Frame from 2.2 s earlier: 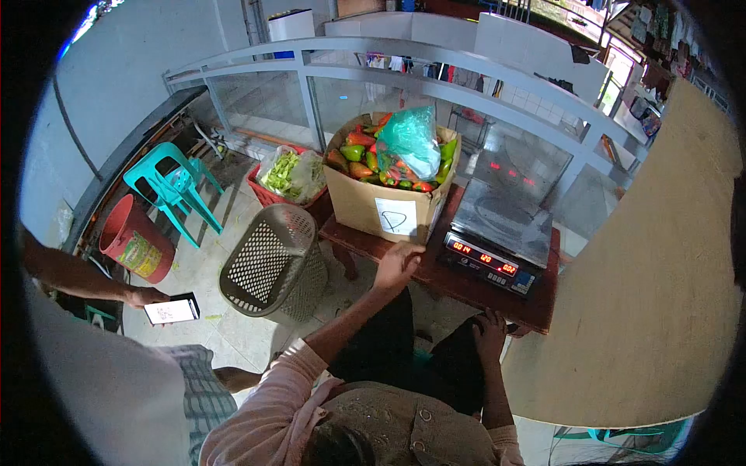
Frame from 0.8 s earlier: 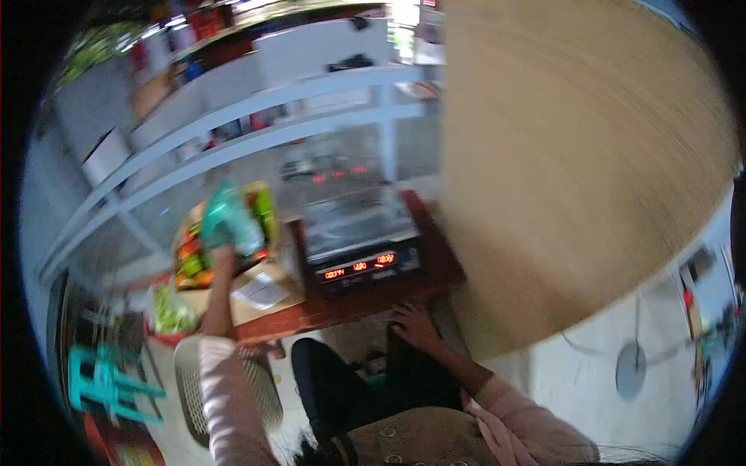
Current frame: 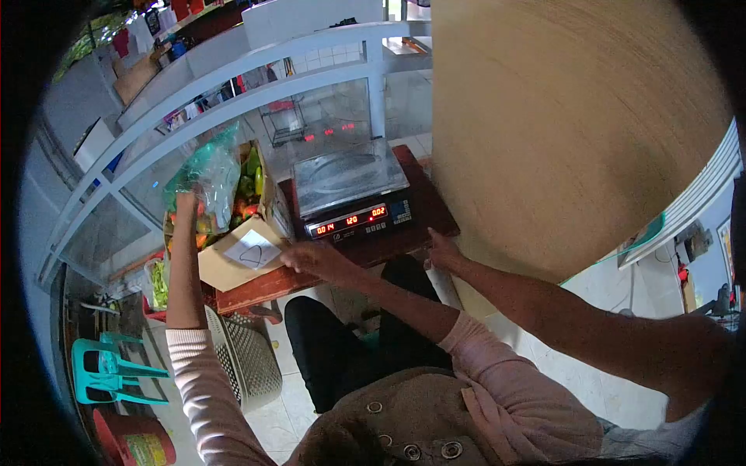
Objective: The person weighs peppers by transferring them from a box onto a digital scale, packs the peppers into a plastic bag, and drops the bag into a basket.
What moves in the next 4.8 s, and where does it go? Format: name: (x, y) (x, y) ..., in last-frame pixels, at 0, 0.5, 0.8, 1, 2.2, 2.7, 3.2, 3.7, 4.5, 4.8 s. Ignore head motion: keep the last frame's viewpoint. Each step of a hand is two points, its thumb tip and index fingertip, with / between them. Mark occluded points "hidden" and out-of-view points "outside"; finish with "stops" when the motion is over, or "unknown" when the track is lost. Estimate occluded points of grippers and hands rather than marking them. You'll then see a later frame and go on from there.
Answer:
green plastic bag pack: (207, 177) (208, 190) (211, 193) (211, 192) (214, 194) (225, 190) (318, 240) (450, 228) (428, 201) (447, 197)
clear plastic bag: hidden hidden hidden hidden hidden hidden (361, 283) (397, 316) (355, 311) (343, 325)
left hand: (192, 178)/(195, 176) (200, 192)/(198, 181) (206, 204)/(203, 191) (211, 204)/(206, 195) (211, 210)/(204, 198) (210, 190)/(206, 187) (351, 288)/(353, 272) (396, 305)/(402, 302) (346, 300)/(353, 299) (333, 318)/(344, 314)
right hand: (290, 263)/(289, 259) (363, 310)/(358, 309) (364, 308)/(360, 305) (364, 309)/(360, 305) (363, 311)/(360, 309) (329, 257)/(316, 264) (351, 256)/(338, 251) (468, 224)/(460, 224) (432, 221)/(438, 205) (455, 213)/(450, 206)

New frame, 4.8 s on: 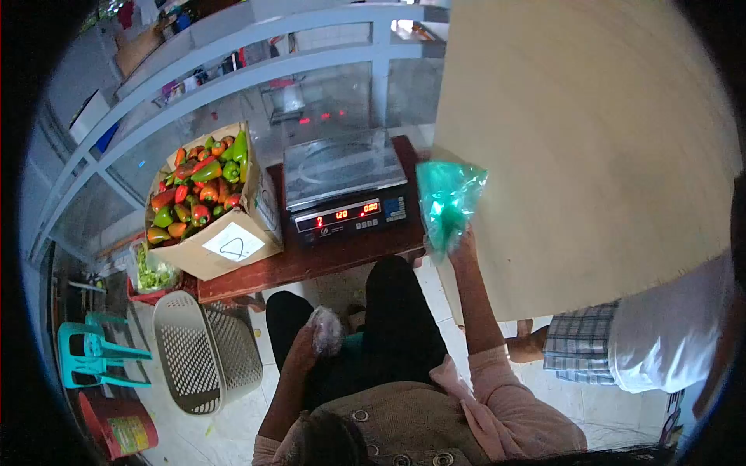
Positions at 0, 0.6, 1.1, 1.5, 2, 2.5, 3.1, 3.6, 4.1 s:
green plastic bag pack: (448, 200) (724, 252) (674, 308) (648, 291) (692, 367) (459, 210) (425, 192) (420, 204) (420, 204)
clear plastic bag: (325, 331) (327, 328) (331, 325) (330, 325) (327, 321) (329, 327) (328, 320) (319, 302) (323, 293)
left hand: (315, 323)/(327, 318) (317, 324)/(330, 316) (319, 322)/(329, 313) (323, 325)/(330, 316) (319, 325)/(324, 315) (322, 326)/(333, 317) (322, 319)/(328, 310) (304, 299)/(308, 293) (276, 296)/(286, 294)
right hand: (454, 218)/(450, 210) (693, 227)/(694, 187) (642, 317)/(651, 303) (615, 301)/(617, 294) (668, 357)/(679, 356) (466, 226)/(466, 215) (423, 223)/(429, 206) (326, 313)/(326, 305) (365, 271)/(355, 265)

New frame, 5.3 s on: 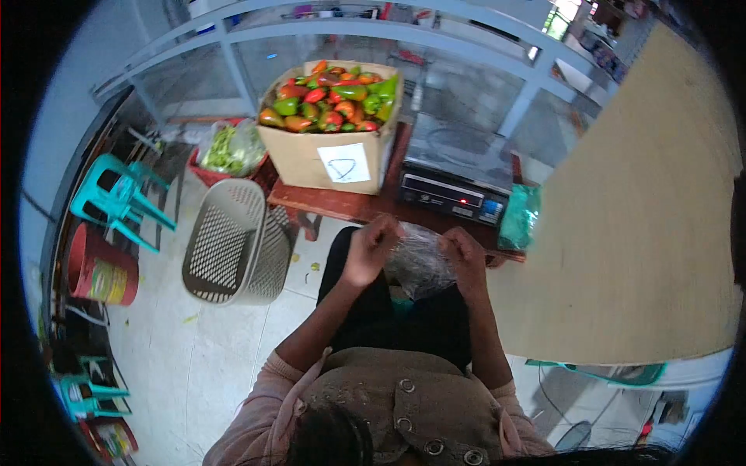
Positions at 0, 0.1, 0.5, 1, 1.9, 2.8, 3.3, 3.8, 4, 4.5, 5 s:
clear plastic bag: (417, 259) (419, 256) (442, 244) (415, 243) (423, 247) (425, 216) (417, 242) (428, 217) (455, 223) (387, 254) (383, 248)
left hand: (397, 235)/(395, 235) (397, 220)/(394, 231) (440, 273)/(436, 264) (400, 240)/(412, 237) (413, 247)/(410, 242) (393, 236)/(394, 224) (400, 256)/(394, 236) (411, 242)/(416, 229) (420, 252)/(418, 239) (363, 254)/(366, 243) (357, 253)/(359, 241)
right hand: (443, 240)/(444, 245) (447, 237)/(447, 245) (480, 218)/(471, 207) (420, 277)/(423, 264) (427, 263)/(433, 251) (454, 203)/(463, 192) (430, 241)/(428, 231) (463, 221)/(464, 210) (464, 240)/(469, 223) (403, 135)/(406, 123) (356, 101)/(354, 82)

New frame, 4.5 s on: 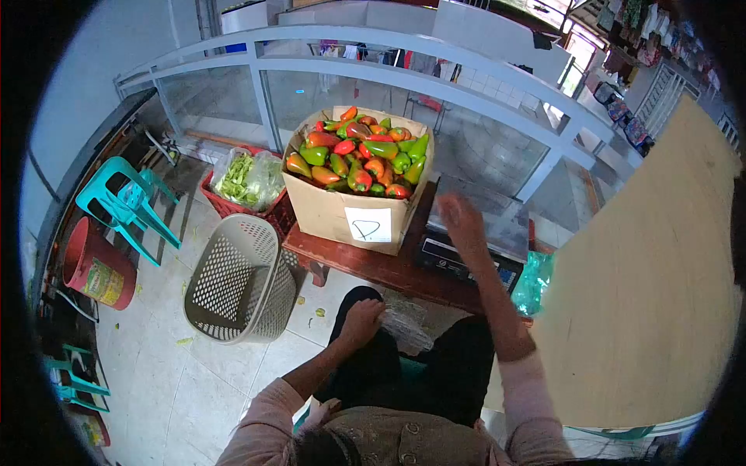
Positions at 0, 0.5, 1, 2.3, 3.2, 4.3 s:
clear plastic bag: (403, 320) (400, 314) (407, 317) (386, 316) (400, 311) (294, 192)
left hand: (380, 318)/(383, 308) (374, 317)/(377, 305) (376, 315)/(379, 308) (371, 317)/(375, 306) (369, 308)/(371, 299) (271, 193)/(272, 183)
right hand: (439, 212)/(442, 200) (386, 160)/(386, 139) (367, 134)/(366, 129) (307, 138)/(307, 135) (344, 128)/(342, 129) (433, 179)/(432, 187)

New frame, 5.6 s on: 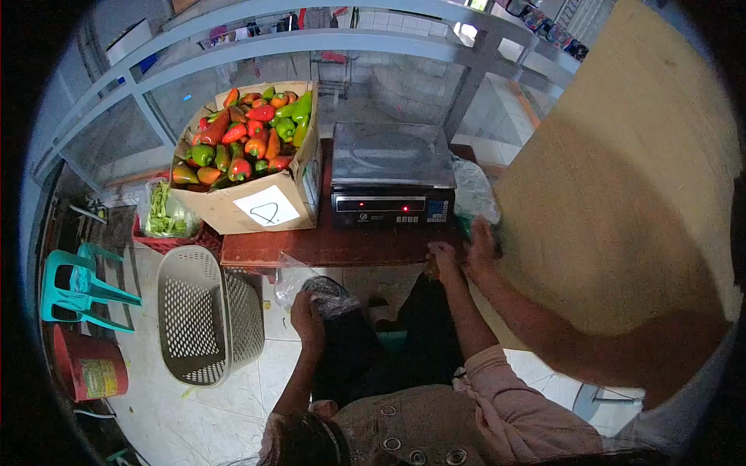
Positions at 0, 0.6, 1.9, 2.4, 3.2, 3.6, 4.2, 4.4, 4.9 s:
long light green pepper: (303, 107) (303, 107) (303, 107) (303, 107) (303, 107) (303, 107) (298, 110) (301, 109) (425, 111)
right hand: (430, 241)/(428, 243) (473, 219)/(476, 206) (264, 123)/(259, 108) (215, 165)/(216, 149) (381, 156)/(389, 149) (393, 153)/(399, 137) (297, 104)/(291, 98) (307, 111)/(301, 97) (423, 109)/(423, 109)

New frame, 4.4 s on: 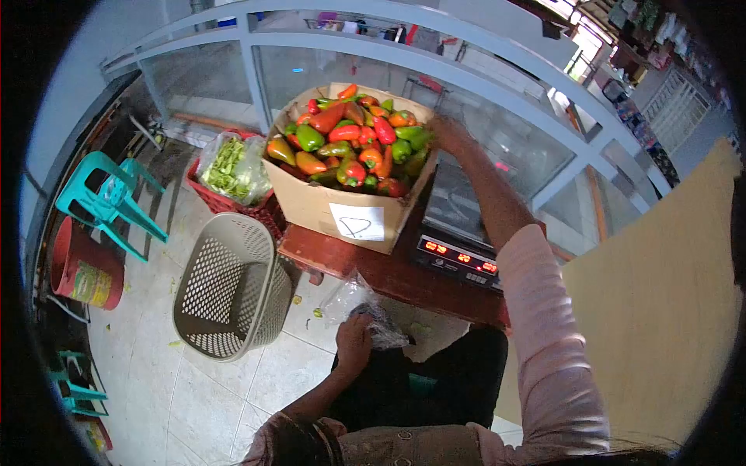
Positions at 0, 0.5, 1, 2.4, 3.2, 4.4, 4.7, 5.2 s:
long light green pepper: (424, 137) (532, 186) (508, 229) stops
round green pepper: (309, 137) (309, 137) (309, 137) (337, 118) (474, 177) hidden hidden hidden
small orange pepper: (310, 163) (310, 163) (310, 163) (314, 142) (472, 203) hidden hidden hidden
right hand: (429, 142)/(427, 126) (533, 184)/(531, 184) (507, 224)/(516, 217) (313, 158)/(322, 128) (474, 212)/(469, 192) (374, 126)/(380, 115) (330, 113)/(328, 106) (340, 114)/(344, 93)

